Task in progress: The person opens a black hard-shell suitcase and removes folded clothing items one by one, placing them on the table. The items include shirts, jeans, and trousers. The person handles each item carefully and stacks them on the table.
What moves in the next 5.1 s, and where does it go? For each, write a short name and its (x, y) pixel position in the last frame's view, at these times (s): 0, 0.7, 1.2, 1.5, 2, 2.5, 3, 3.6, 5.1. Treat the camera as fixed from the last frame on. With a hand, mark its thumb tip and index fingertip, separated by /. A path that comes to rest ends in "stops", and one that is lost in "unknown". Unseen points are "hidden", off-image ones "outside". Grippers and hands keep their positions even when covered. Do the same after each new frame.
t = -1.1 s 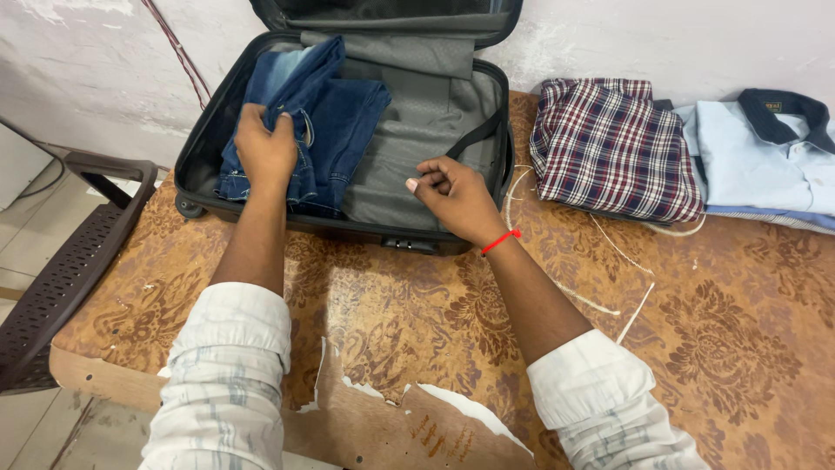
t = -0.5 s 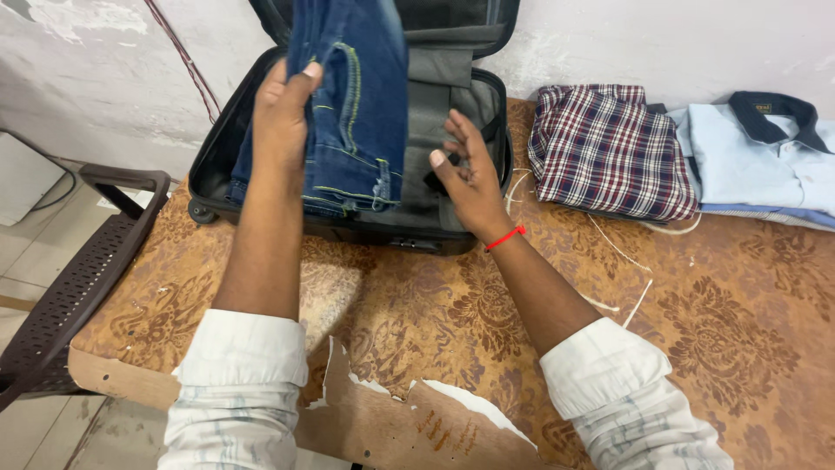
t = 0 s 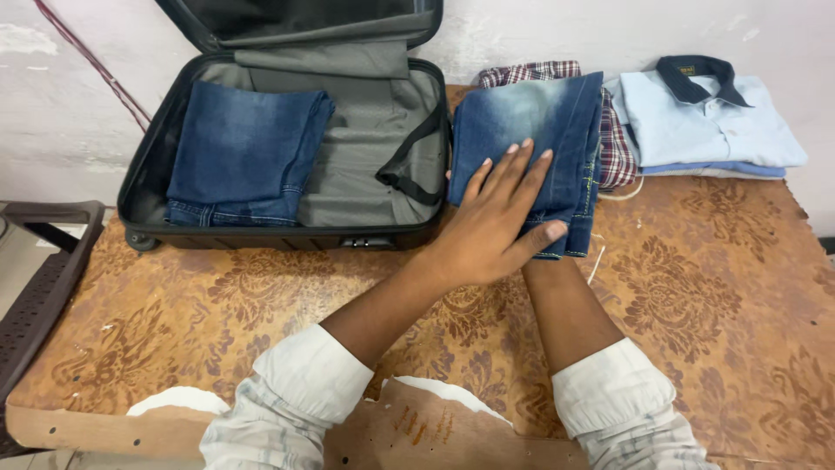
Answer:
folded blue jeans with pale faded patch: (535, 157) (582, 142) (551, 109) (557, 109) stops
left hand: (560, 233)/(541, 155) (576, 221)/(616, 165) (555, 172)/(575, 149) (552, 170)/(574, 153) (547, 174)/(570, 155) (548, 154)/(552, 129) (578, 119)/(574, 93) (580, 92)/(556, 69) (538, 195)/(528, 143)
right hand: (539, 144)/(528, 111) (628, 132)/(593, 115) (629, 145)/(590, 125) (621, 136)/(587, 124) (607, 146)/(585, 139) (591, 152)/(605, 140) (536, 159)/(553, 134) (543, 163)/(553, 141) (534, 125)/(546, 97)

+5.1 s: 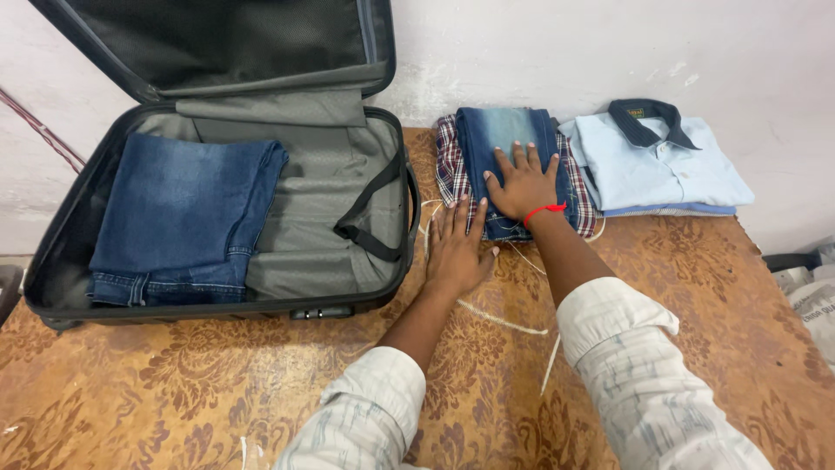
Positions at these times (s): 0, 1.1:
left hand: (495, 249)/(482, 197) (487, 292)/(483, 278)
right hand: (488, 176)/(499, 147) (538, 167)/(545, 152)

